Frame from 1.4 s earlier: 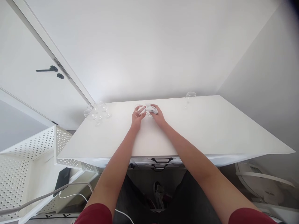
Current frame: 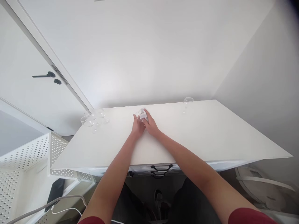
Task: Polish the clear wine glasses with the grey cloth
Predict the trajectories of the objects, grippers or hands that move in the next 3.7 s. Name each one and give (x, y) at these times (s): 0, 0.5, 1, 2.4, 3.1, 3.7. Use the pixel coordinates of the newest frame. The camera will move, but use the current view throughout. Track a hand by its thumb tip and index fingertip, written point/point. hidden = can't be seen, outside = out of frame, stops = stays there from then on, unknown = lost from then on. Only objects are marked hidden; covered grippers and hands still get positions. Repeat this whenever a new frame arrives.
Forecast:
clear wine glass: (143, 118) (144, 120) (144, 120) (141, 116) (172, 105) (176, 105)
grey cloth: (143, 115) (144, 117) (145, 115) (144, 127) (163, 119) (165, 119)
left hand: (133, 113)/(144, 112) (132, 114)/(142, 113) (137, 114)/(144, 113) (142, 116)/(138, 109) (139, 115)/(143, 116) (137, 115)/(141, 117)
right hand: (142, 120)/(142, 110) (142, 119)/(143, 110) (143, 117)/(144, 109) (145, 128)/(142, 126) (164, 117)/(167, 118) (166, 116)/(171, 116)

